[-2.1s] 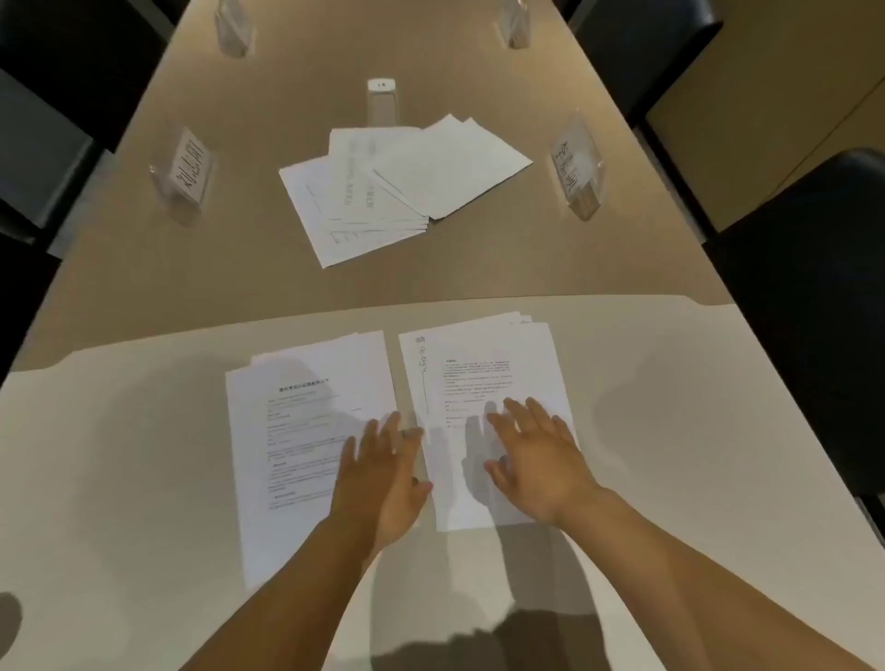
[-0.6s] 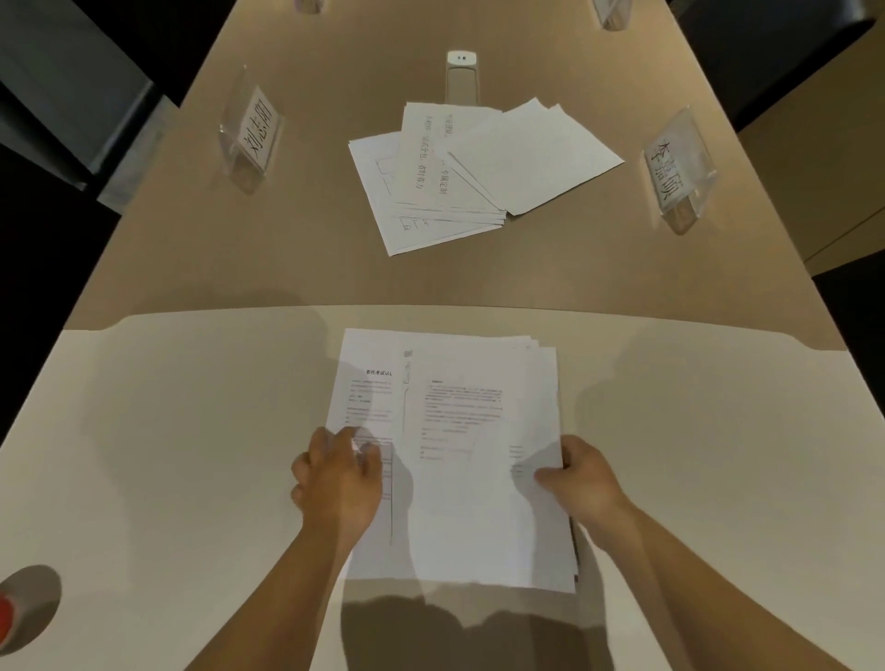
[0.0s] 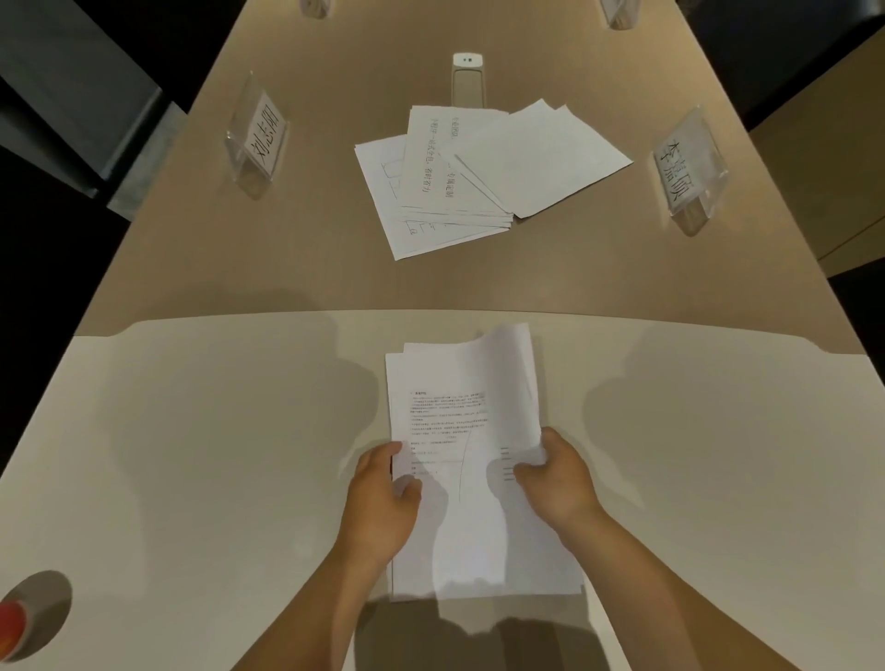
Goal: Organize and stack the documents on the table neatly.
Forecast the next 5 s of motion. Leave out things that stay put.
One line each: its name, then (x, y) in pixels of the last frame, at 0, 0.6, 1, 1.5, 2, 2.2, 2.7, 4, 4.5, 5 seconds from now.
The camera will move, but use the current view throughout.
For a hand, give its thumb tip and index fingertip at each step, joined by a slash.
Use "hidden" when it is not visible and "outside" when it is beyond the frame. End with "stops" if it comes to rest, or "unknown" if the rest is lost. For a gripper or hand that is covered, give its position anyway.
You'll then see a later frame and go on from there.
printed document stack with pen stroke: (470, 468) (482, 379) (495, 385) (494, 389) (350, 500) outside hidden outside outside outside
left hand: (411, 477)/(399, 442) (409, 419)/(415, 394) (420, 416)/(426, 390) (411, 420)/(420, 397) (199, 584)/(216, 517) outside unknown
right hand: (526, 468)/(514, 450) (547, 439)/(551, 399) (540, 435)/(541, 401) (552, 425)/(541, 397) (462, 509)/(437, 468) outside/(82, 641) unknown

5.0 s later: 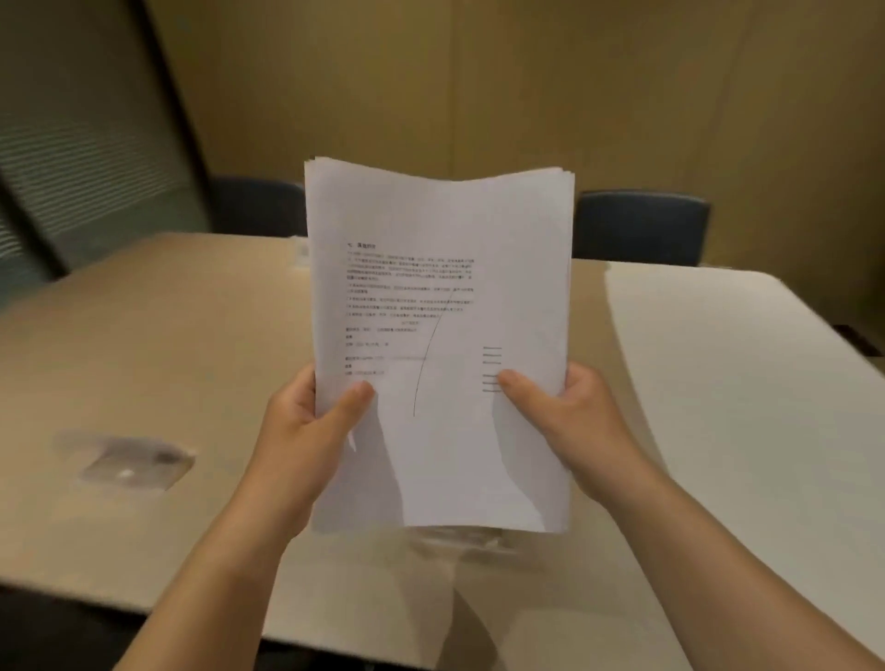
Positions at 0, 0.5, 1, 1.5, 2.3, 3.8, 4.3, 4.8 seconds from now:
printed document stack with pen stroke: (440, 349) (484, 294) (507, 344) (451, 365) (463, 391) hidden hidden hidden
pile of white sheets with blank top page: (471, 337) (471, 337) (471, 337) (506, 374) (485, 379) (485, 408) (501, 419) (499, 420)
left hand: (360, 385)/(370, 364) (438, 304)/(446, 291) (473, 340)/(477, 332) (424, 359)/(426, 358) (437, 398)/(443, 391) (462, 381)/(442, 400) (467, 369)/(448, 358) (470, 382)/(472, 381)
right hand: (502, 371)/(494, 359) (554, 313)/(549, 313) (559, 342)/(544, 352) (509, 397)/(523, 372) (497, 356)/(508, 342) (497, 374)/(521, 342) (530, 385)/(556, 386) (527, 391)/(535, 388)

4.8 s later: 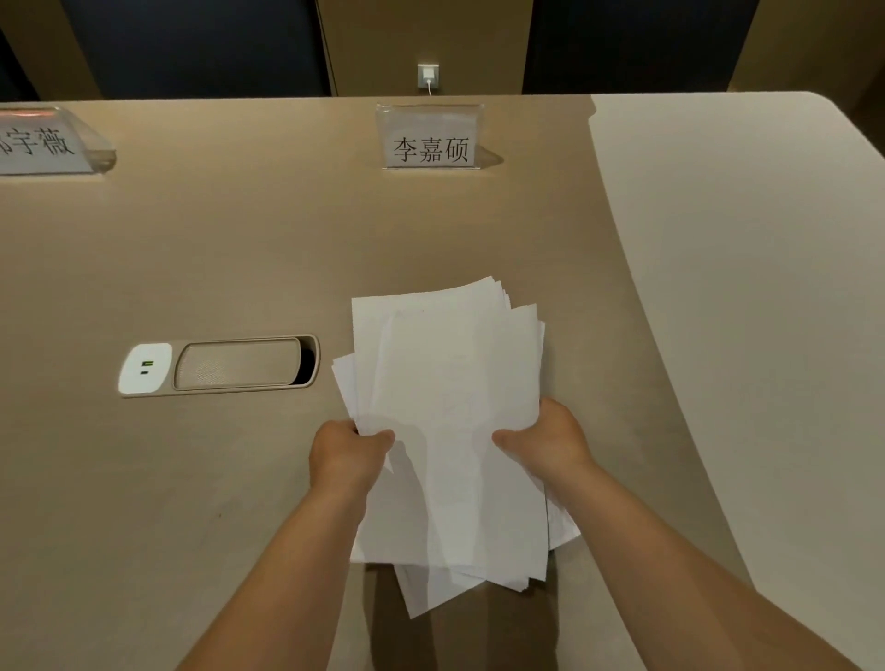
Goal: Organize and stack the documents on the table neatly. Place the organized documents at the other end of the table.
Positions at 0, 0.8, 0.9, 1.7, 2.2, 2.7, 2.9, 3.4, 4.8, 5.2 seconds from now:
pile of white sheets with blank top page: (449, 436) (455, 330) (462, 336) (468, 334) (459, 355) (452, 392) (470, 477) hidden hidden hidden
left hand: (389, 439)/(392, 437) (356, 376)/(347, 359) (369, 386)/(358, 360) (405, 389)/(387, 350) (400, 384)/(378, 355) (388, 433)/(383, 384) (356, 551)/(374, 488) unknown
right hand: (497, 433)/(508, 413) (530, 412)/(554, 376) (532, 403)/(561, 362) (508, 389)/(536, 339) (513, 386)/(540, 337) (551, 399)/(550, 350) (668, 602)/(615, 511) unknown

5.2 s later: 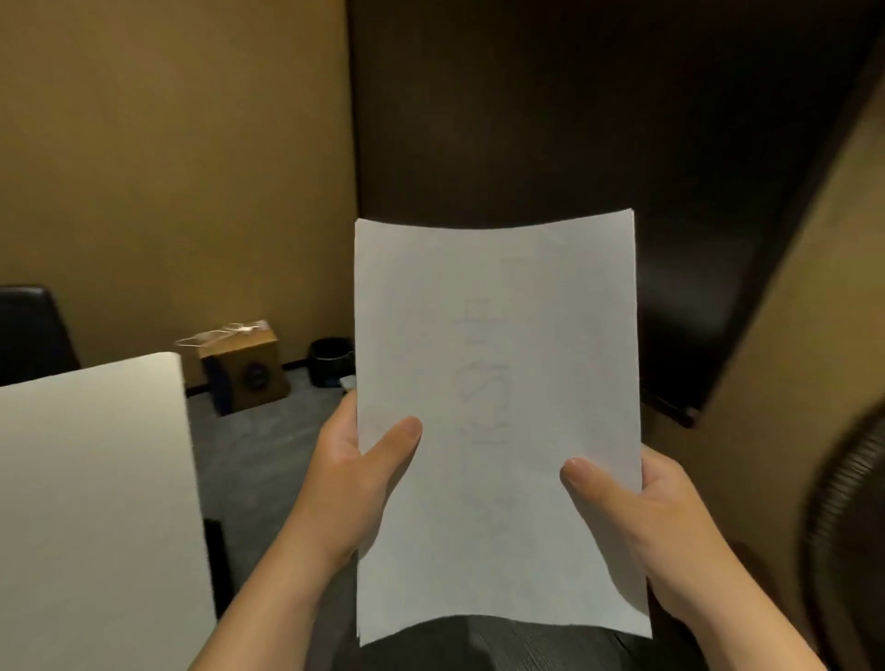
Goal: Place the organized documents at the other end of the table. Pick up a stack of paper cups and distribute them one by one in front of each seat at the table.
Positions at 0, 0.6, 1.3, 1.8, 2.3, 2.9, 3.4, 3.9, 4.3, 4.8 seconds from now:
pile of white sheets with blank top page: (501, 422) (272, 290) (104, 331) (102, 358) (116, 379) (84, 386) stops
stack of red and white paper cups: outside outside outside outside outside outside outside outside outside (8, 516)
left hand: (416, 420)/(419, 377) (226, 302)/(217, 283) (70, 350)/(70, 349) (81, 381)/(84, 373) (94, 400)/(82, 405) (89, 410)/(75, 409) (43, 589)/(10, 609) outside outside outside
right hand: (569, 452)/(551, 435) (311, 290)/(304, 287) (126, 310)/(120, 316) (100, 338)/(103, 343) (135, 353)/(124, 356) (96, 369)/(86, 376) (78, 500)/(63, 518) (43, 625)/(21, 660) (8, 649)/outside outside

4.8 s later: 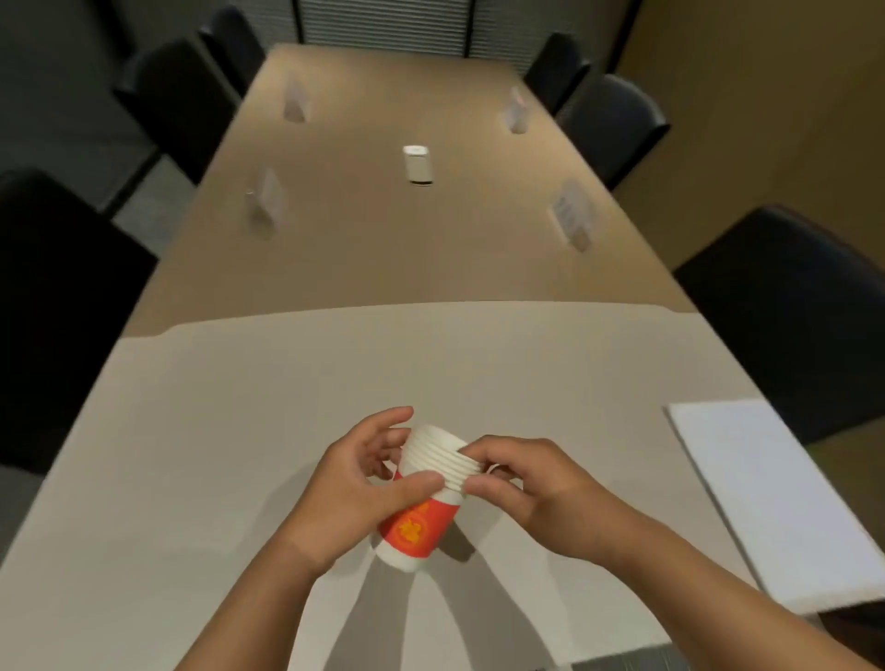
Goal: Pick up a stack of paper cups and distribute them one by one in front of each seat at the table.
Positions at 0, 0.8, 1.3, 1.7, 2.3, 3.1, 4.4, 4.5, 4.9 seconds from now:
stack of red and white paper cups: (423, 498) outside outside outside outside (823, 119) (721, 130) (709, 119) (686, 78)
red and white paper cup: hidden hidden hidden hidden hidden (766, 112) hidden hidden (615, 244)
left hand: (438, 488)/(418, 413) outside outside outside outside (781, 166)/(753, 149) (685, 182)/(666, 174) (678, 170)/(655, 161) (654, 133)/(644, 110)
right hand: (464, 477)/(448, 470) outside outside outside outside (783, 114)/(774, 119) (683, 151)/(681, 158) (673, 142)/(674, 149) (654, 106)/(657, 104)

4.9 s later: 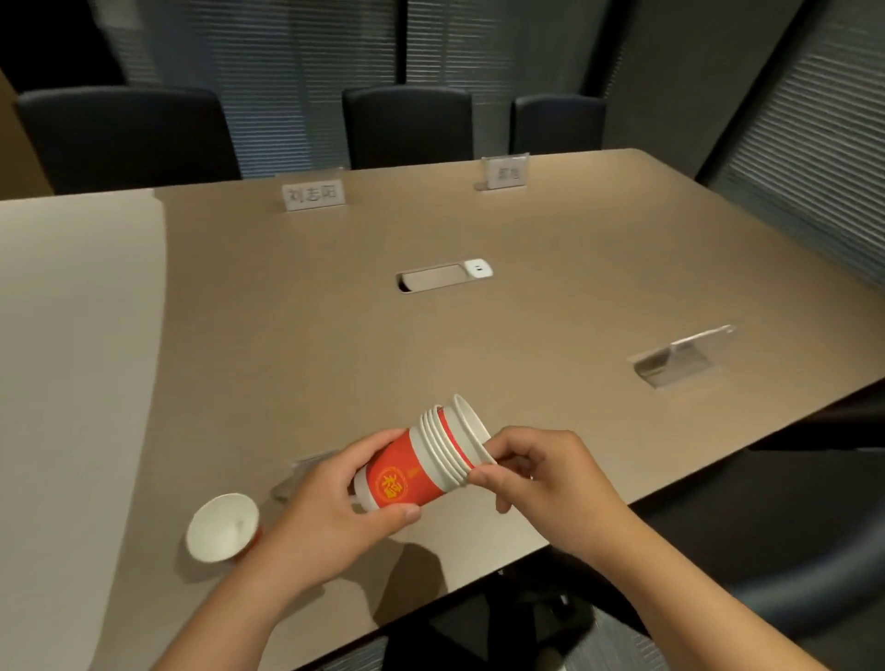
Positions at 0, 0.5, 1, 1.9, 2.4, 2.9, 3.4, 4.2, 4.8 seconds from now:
stack of red and white paper cups: (412, 465) (596, 420) (593, 400) outside (821, 341) (868, 314) outside outside outside
red and white paper cup: (465, 433) (652, 371) (605, 412) (599, 414) (599, 414) (599, 414) hidden hidden hidden
red and white paper cup: hidden hidden hidden outside (862, 317) (814, 347) (814, 347) hidden hidden
left hand: (420, 514)/(416, 439) (618, 457)/(589, 402) (605, 440)/(587, 386) outside (834, 371)/(815, 337) (883, 340)/(863, 306) outside outside outside
right hand: (469, 472)/(470, 476) (682, 388)/(689, 387) (632, 425)/(612, 409) outside (884, 325)/(878, 329) (868, 328)/(846, 321) outside outside outside

